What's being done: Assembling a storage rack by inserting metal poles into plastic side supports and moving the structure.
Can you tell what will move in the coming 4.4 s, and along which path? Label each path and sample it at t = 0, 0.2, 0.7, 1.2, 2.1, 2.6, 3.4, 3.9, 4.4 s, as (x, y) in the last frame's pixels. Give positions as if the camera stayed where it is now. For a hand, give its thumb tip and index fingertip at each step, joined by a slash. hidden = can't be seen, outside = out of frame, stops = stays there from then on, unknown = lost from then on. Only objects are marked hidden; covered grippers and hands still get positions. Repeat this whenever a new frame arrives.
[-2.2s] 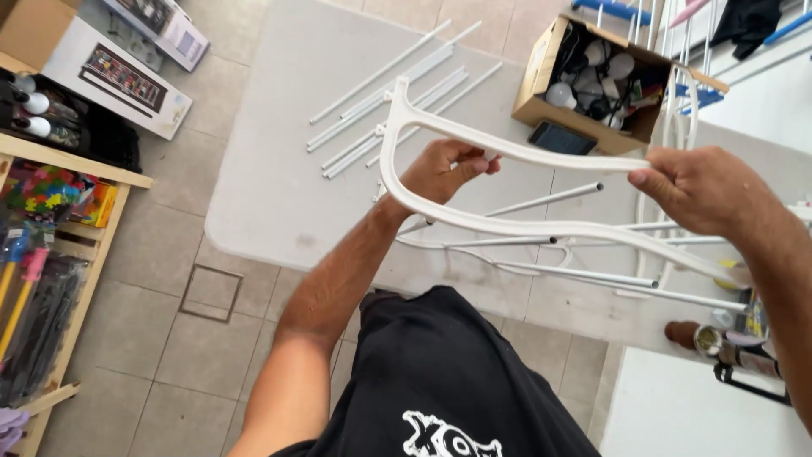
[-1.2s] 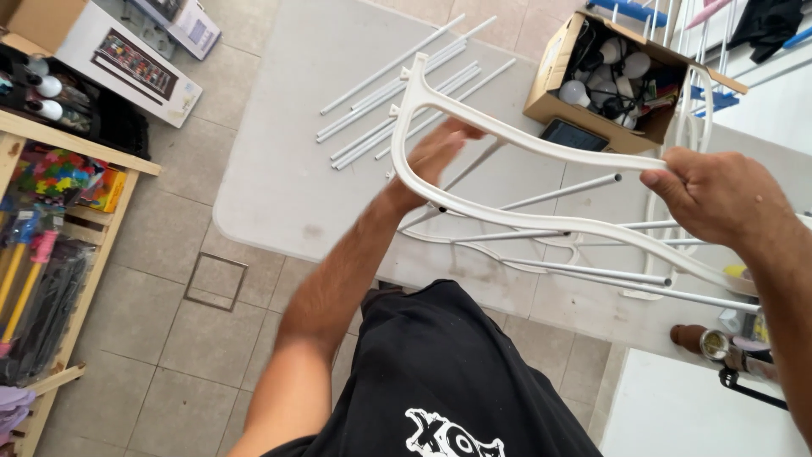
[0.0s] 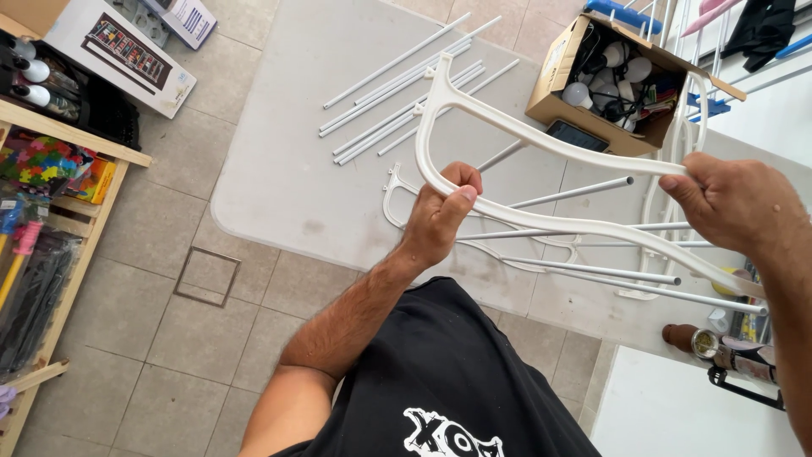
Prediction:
white wavy plastic side support: (596, 159) (596, 160) (619, 167) (617, 168) (614, 166) (621, 167) (610, 165) (611, 166) (619, 166)
white rack frame with metal poles: (533, 232) (535, 232) (551, 221) (557, 211) (551, 212) (559, 207) (553, 206) stops
left hand: (470, 190)/(475, 199) (469, 192)/(476, 188) (539, 189)/(553, 190) (629, 173)/(623, 187) (653, 165)/(641, 175) (574, 227)/(583, 242) (568, 206)/(582, 241) (566, 228)/(582, 241) (582, 237)/(579, 242)
right hand: (666, 173)/(701, 197) (664, 174)/(699, 198) (659, 175)/(687, 197) (652, 178)/(685, 199) (645, 181)/(681, 196) stops

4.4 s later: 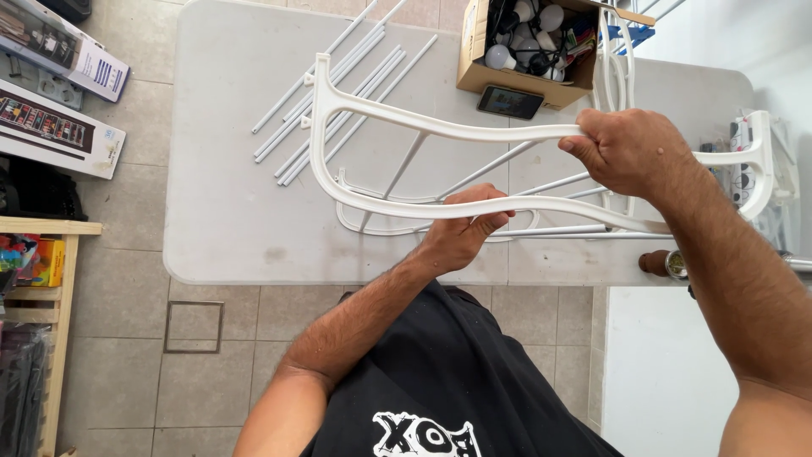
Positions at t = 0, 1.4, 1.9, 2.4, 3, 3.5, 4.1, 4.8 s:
white wavy plastic side support: (533, 132) (527, 133) (534, 131) (552, 130) (544, 131) (547, 129) (540, 128) (532, 127)
white rack frame with metal poles: (475, 193) (479, 188) (509, 190) (533, 203) (515, 207) (523, 204) (515, 199) (506, 199)
left hand: (510, 213)/(511, 217) (559, 127)/(548, 141) (515, 257)/(516, 245) (604, 216)/(617, 239) (596, 234)/(600, 230) (615, 202)/(611, 220) (616, 207)/(609, 220) (609, 204)/(612, 216)
right hand: (564, 139)/(600, 146) (569, 137)/(578, 136) (647, 175)/(640, 143) (632, 136)/(639, 176) (632, 132)/(645, 174) (634, 130)/(646, 173) (645, 172)/(619, 166) (629, 165)/(635, 143)

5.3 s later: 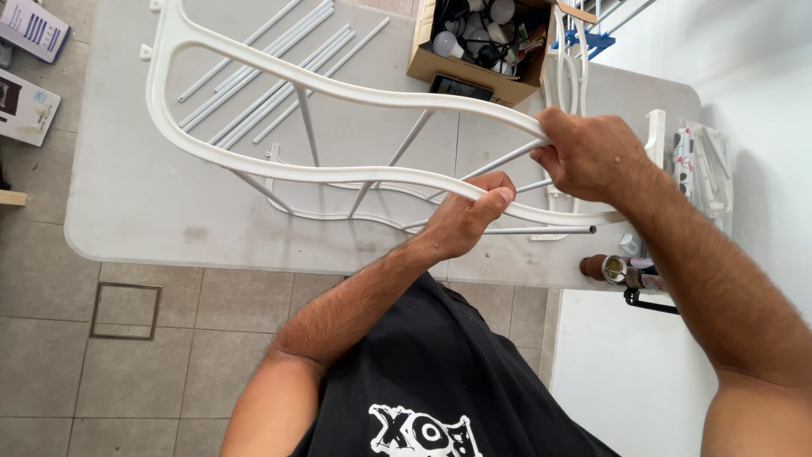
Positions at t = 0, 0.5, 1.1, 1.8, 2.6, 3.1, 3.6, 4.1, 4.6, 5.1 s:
white wavy plastic side support: (426, 100) (428, 100) (405, 89) (400, 90) (392, 90) (401, 79) (403, 78) (397, 78) (392, 106) (508, 74)
white rack frame with metal poles: (401, 178) (404, 178) (409, 171) (386, 172) (365, 176) (367, 174) (371, 172) (371, 169) (366, 197) (419, 174)
left hand: (508, 190)/(511, 209) (505, 192)/(512, 196) (453, 255)/(443, 239) (549, 231)/(559, 241) (582, 219)/(562, 241) (583, 214)/(572, 229) (583, 203)/(574, 223) (504, 261)/(512, 214) (262, 203)/(231, 183) (265, 166)/(271, 164)
right hand: (536, 154)/(547, 134) (527, 157)/(541, 133) (650, 178)/(612, 129) (579, 235)/(571, 215) (597, 209)/(589, 185) (659, 137)/(593, 141) (632, 142)/(603, 134) (645, 137)/(611, 131) (506, 234)/(524, 204) (569, 210)/(586, 201)

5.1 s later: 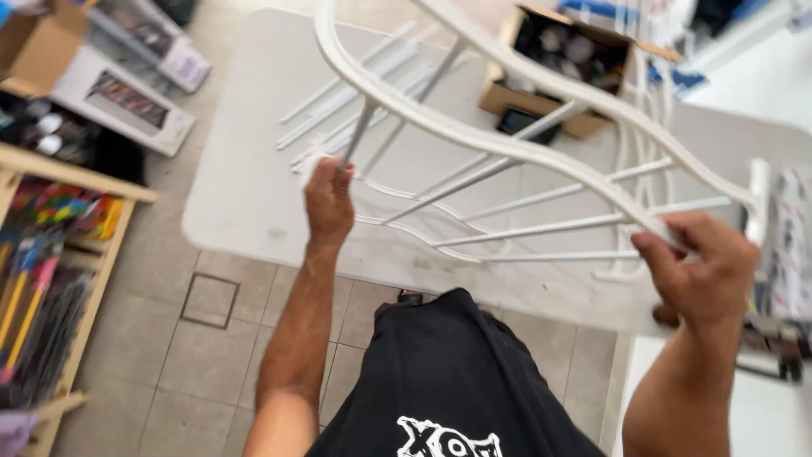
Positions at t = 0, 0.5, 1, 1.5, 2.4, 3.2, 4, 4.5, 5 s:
white wavy plastic side support: (577, 93) (703, 171) (710, 242) (684, 253) (709, 230) (731, 240) (749, 294) (673, 281) (677, 279)
white rack frame with metal poles: (482, 184) (482, 200) (503, 221) (501, 218) (525, 225) (507, 248) (510, 296) (489, 290) (498, 292)
left hand: (346, 169)/(351, 169) (489, 198)/(487, 181) (543, 262)/(533, 256) (316, 143)/(325, 110) (287, 192)/(374, 198) (303, 174)/(322, 180) (309, 258)/(336, 252) (329, 206)/(330, 232) (251, 247)/(279, 213)
right hand: (639, 231)/(659, 223) (667, 270)/(620, 266) (761, 341)/(702, 308) (776, 330)/(709, 309) (760, 301)/(680, 288) (738, 245)/(708, 237) (808, 301)/(721, 304) (710, 264)/(667, 277) (793, 389)/(705, 338)

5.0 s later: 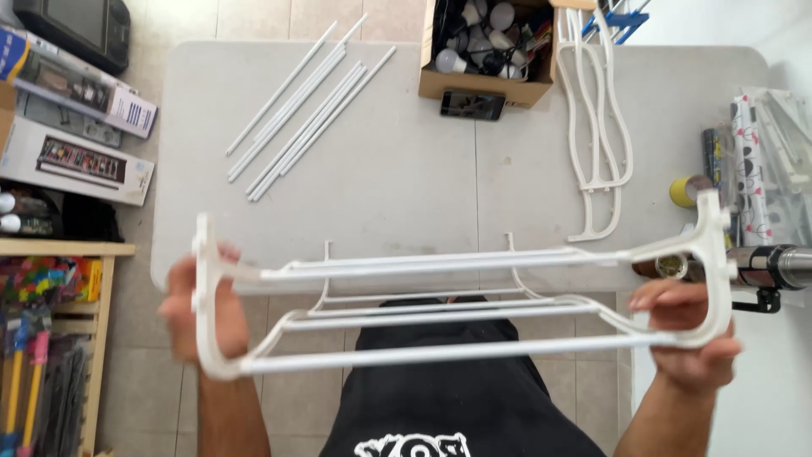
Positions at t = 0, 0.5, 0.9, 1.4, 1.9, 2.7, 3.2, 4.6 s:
white wavy plastic side support: (609, 258) (598, 248) (613, 229) (635, 185) (665, 184) (686, 144) (737, 184) (799, 185)
white rack frame with metal poles: (444, 302) (440, 306) (450, 274) (448, 216) (446, 214) (448, 207) (440, 215) (473, 225)
left hand: (191, 310)/(217, 267) (245, 377)/(289, 350) (254, 306)/(291, 294) (210, 257)/(287, 242) (145, 266)/(265, 243) (183, 154)/(238, 162) (151, 185)/(261, 192) (231, 241)/(298, 251)
right hand: (744, 341)/(661, 303) (695, 329)/(628, 305) (669, 286)/(621, 272) (662, 232)/(630, 249) (733, 228)/(650, 226) (718, 161)/(675, 147) (709, 186)/(636, 181) (719, 231)/(673, 237)

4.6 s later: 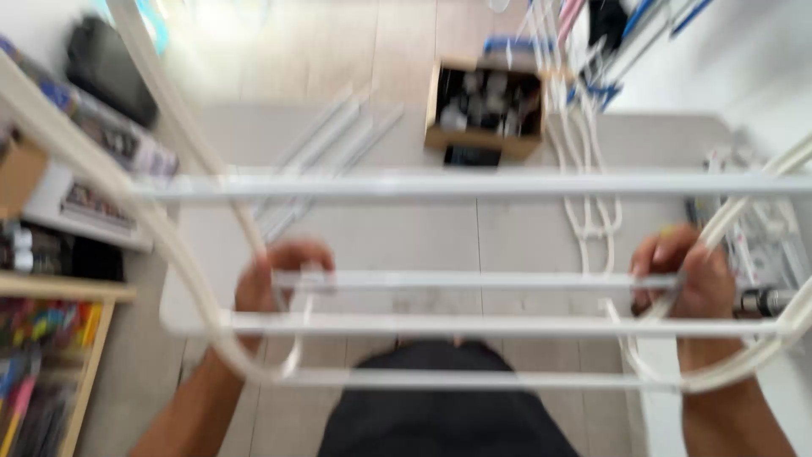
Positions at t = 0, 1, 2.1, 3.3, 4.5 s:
white wavy plastic side support: (742, 203) (730, 155) (710, 94) (735, 56) (784, 27)
white rack frame with metal poles: (476, 248) (462, 220) (474, 178) (479, 163) (466, 112)
left hand: (259, 260)/(316, 274) (213, 275)/(245, 283) (242, 268)/(263, 282) (224, 286)/(274, 285) (238, 320)/(198, 260)
right hand: (691, 252)/(653, 260) outside/(713, 249) (726, 236)/(707, 180) (714, 282)/(684, 296) (771, 234)/(729, 195)

